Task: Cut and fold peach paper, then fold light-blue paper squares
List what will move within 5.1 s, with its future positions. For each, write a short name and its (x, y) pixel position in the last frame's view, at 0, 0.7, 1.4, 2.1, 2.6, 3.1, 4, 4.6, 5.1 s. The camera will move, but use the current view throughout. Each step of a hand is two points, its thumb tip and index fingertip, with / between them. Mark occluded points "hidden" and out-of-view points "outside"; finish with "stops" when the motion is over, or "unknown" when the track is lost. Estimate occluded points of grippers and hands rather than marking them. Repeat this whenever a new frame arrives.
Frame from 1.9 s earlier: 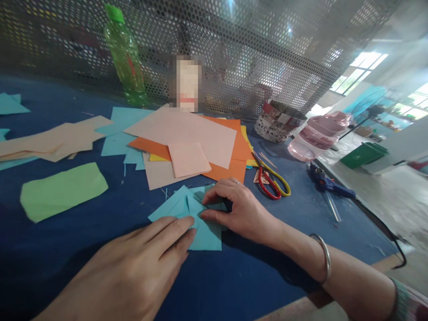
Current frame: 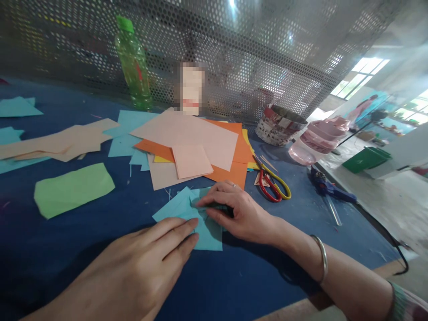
left hand: (177, 256)/(202, 246) (174, 252)/(201, 244) (172, 244)/(198, 238) (169, 250)/(199, 237) (184, 251)/(200, 240) (181, 246)/(197, 243) (179, 248)/(196, 244) (177, 245)/(198, 240) (177, 242)/(191, 240)
right hand: (209, 210)/(197, 207) (205, 201)/(195, 206) (198, 220)/(199, 221) (197, 218)/(199, 219) (198, 218)/(200, 219) (193, 227)/(198, 210) (205, 209)/(204, 206) (206, 198)/(194, 204) (203, 215)/(201, 219)

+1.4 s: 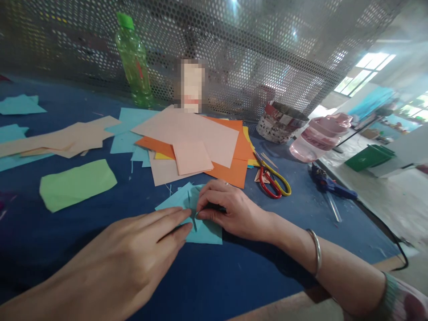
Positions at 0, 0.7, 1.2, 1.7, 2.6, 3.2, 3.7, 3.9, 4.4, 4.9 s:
left hand: (172, 237)/(198, 232) (170, 243)/(199, 231) (184, 244)/(199, 234) (181, 239)/(197, 237) (180, 241)/(196, 238) (178, 238)/(198, 234) (177, 235)/(191, 234) (178, 239)/(191, 238) (181, 237)/(191, 239) (183, 237)/(196, 227)
right hand: (198, 214)/(199, 216) (197, 213)/(199, 214) (198, 212)/(200, 214) (193, 221)/(198, 205) (205, 205)/(204, 201) (206, 194)/(194, 200) (203, 210)/(201, 214) (196, 212)/(201, 213) stops

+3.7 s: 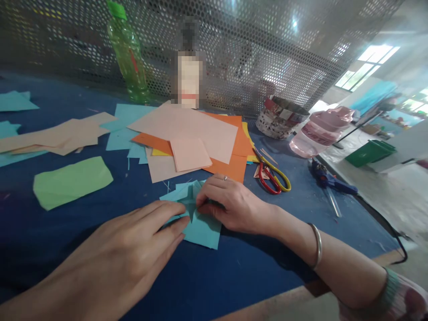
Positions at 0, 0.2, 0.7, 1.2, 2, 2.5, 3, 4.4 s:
left hand: (174, 232)/(189, 231) (175, 236)/(189, 235) (178, 234)/(189, 235) (180, 234)/(194, 224) (187, 239)/(191, 234) (187, 239)/(189, 237) (184, 234)/(191, 230) (181, 239)/(198, 226)
right hand: (201, 207)/(199, 211) (194, 209)/(199, 210) (194, 207)/(200, 208) (193, 207)/(199, 207) (198, 204)/(202, 191) (205, 190)/(197, 192) (202, 192)/(199, 196) (207, 206)/(198, 212)

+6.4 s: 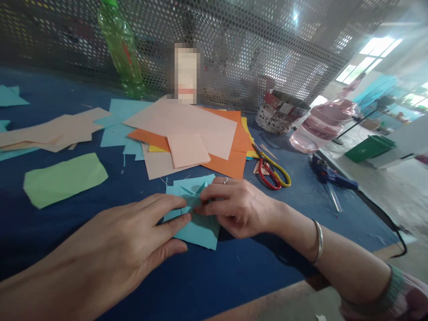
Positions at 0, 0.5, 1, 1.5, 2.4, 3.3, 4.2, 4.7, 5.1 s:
left hand: (185, 238)/(194, 221) (184, 240)/(191, 224) (181, 236)/(190, 226) (181, 227)/(190, 215) (181, 231)/(193, 219) (190, 244)/(194, 215) (187, 245)/(189, 217) (187, 241)/(195, 211) (191, 251)/(209, 211)
right hand: (216, 208)/(200, 218) (210, 214)/(216, 219) (222, 189)/(202, 195) (206, 200)/(204, 205) (209, 203)/(198, 210) (215, 206)/(201, 214) (223, 190)/(202, 195) stops

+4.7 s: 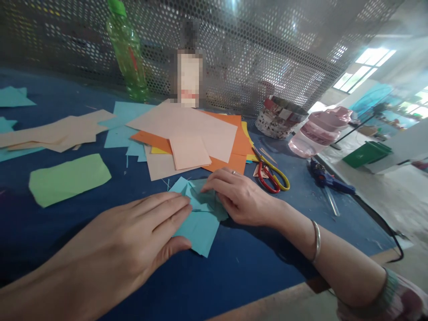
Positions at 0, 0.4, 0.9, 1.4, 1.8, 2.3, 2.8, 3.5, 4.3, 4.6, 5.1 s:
left hand: (188, 242)/(196, 213) (192, 252)/(209, 213) (188, 239)/(198, 212) unknown
right hand: (224, 195)/(201, 194) (222, 195)/(200, 195) (209, 209)/(203, 213) (211, 210)/(199, 217) (206, 209)/(198, 213) (205, 202)/(196, 208) (206, 208)/(197, 211) (206, 210)/(202, 214) (208, 215)/(204, 216) (209, 212)/(209, 217) (205, 215)/(196, 215)

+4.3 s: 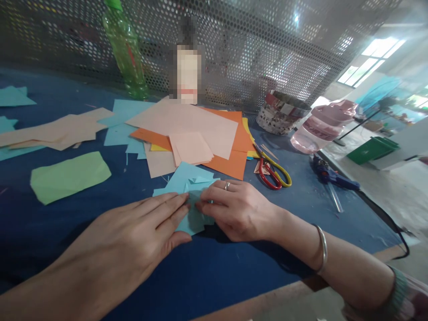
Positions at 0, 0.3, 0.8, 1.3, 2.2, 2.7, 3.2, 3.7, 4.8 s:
left hand: (189, 239)/(191, 215) (187, 239)/(191, 218) (189, 236)/(189, 215) (188, 235)/(191, 215) (188, 230)/(194, 212) (187, 230)/(192, 212) (187, 229)/(191, 211) (194, 235)/(194, 207) (192, 233)/(193, 213)
right hand: (208, 211)/(204, 212) (209, 208)/(209, 213) (205, 211)/(196, 211) (223, 188)/(200, 189) (206, 200)/(200, 205) (210, 203)/(199, 208) (207, 208)/(207, 214) (209, 206)/(207, 212) (216, 206)/(215, 215)

